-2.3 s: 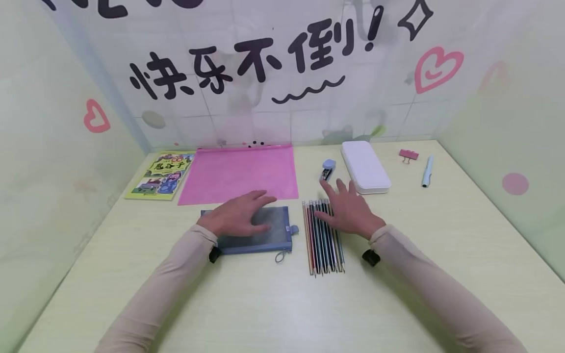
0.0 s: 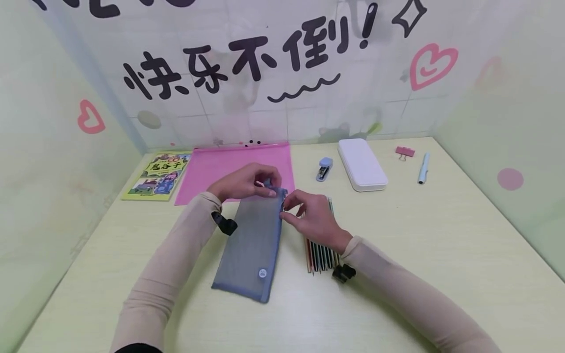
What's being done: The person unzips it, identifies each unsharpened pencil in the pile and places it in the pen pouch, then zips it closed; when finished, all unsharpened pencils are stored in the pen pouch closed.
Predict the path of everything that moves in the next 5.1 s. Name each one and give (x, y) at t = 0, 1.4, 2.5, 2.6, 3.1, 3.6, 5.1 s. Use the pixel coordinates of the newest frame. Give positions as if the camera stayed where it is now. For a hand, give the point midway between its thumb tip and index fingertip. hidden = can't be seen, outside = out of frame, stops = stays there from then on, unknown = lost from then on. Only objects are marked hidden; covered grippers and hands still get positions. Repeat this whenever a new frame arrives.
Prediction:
blue-gray mesh pen pouch: (252, 243) (259, 230) (258, 227) (260, 226) (267, 219) (267, 220) (258, 221)
left hand: (279, 192) (273, 172) (267, 175) (272, 176) (271, 180) (268, 181) (267, 197)
right hand: (283, 212) (279, 227) (281, 259) (281, 258) (283, 257) (287, 258) (303, 239)

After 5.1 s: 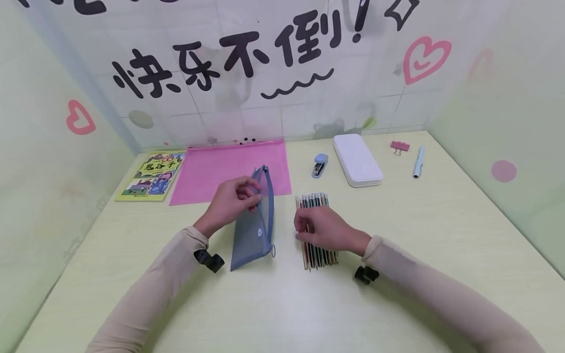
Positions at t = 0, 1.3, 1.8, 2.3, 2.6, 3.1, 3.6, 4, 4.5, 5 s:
tan unsharpened pencil: (302, 237) (296, 236) (287, 205) (274, 195) (269, 198) hidden hidden hidden hidden hidden
right hand: (298, 237) (289, 227) (280, 198) (270, 192) (266, 199) (275, 198) (307, 221) (306, 229) (302, 232) (301, 230)

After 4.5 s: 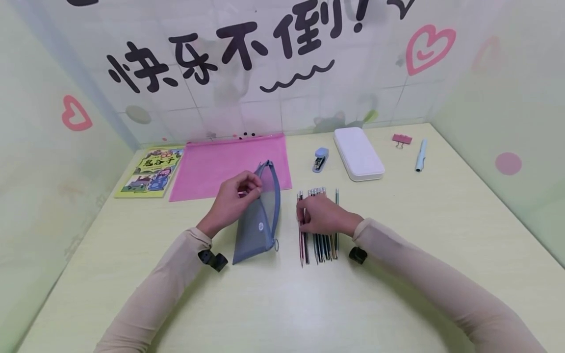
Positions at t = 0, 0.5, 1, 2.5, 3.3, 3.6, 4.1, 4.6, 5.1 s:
black unsharpened pencil: (306, 233) (305, 230) (295, 207) hidden hidden hidden hidden hidden hidden
green sharpened pencil: hidden hidden hidden (314, 229) (313, 229) (303, 228) stops
dark unsharpened pencils: hidden hidden hidden hidden hidden (314, 230) (311, 231) (314, 232) (309, 214)
right hand: (302, 228) (302, 226) (291, 204) (297, 204) (314, 224) (310, 224) (309, 229) (309, 231) (304, 211)

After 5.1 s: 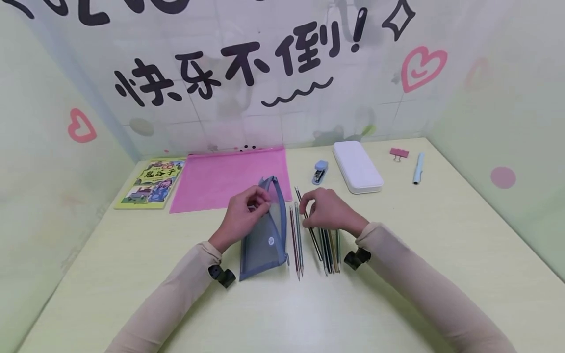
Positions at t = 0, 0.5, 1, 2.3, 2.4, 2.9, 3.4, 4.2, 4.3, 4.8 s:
dark unsharpened pencils: (309, 225) (285, 208) hidden hidden hidden hidden hidden hidden hidden hidden
black unsharpened pencil: hidden hidden hidden (319, 239) (318, 239) (319, 236) (302, 215) (282, 211) hidden hidden
right hand: (305, 221) (283, 201) (280, 214) (316, 234) (316, 235) (316, 232) (300, 209) (286, 214) (289, 212) (323, 219)

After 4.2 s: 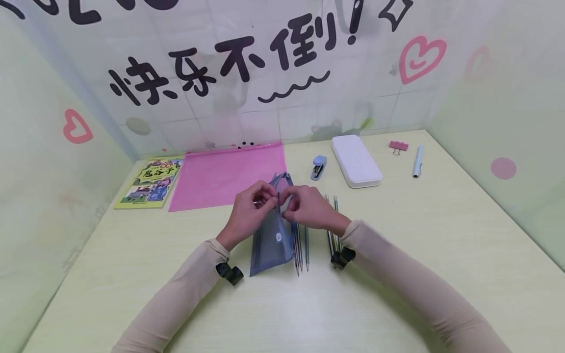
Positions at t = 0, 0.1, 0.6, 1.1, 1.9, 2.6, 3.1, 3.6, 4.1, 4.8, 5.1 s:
green sharpened pencil: (329, 233) (329, 233) (329, 233) (328, 231) (314, 232) stops
tan unsharpened pencil: (335, 235) (335, 235) (335, 235) (335, 235) (330, 233) (319, 216) (292, 195) hidden hidden hidden hidden
left hand: (277, 198) (276, 197) (275, 197) (275, 197) (271, 198) (273, 198) (275, 198) (276, 198) (271, 195) (269, 206) (279, 255)
right hand: (284, 211) (287, 209) (321, 215) (330, 223) (326, 227) (315, 209) (292, 189) (283, 208) (292, 239) (289, 253) (283, 252)

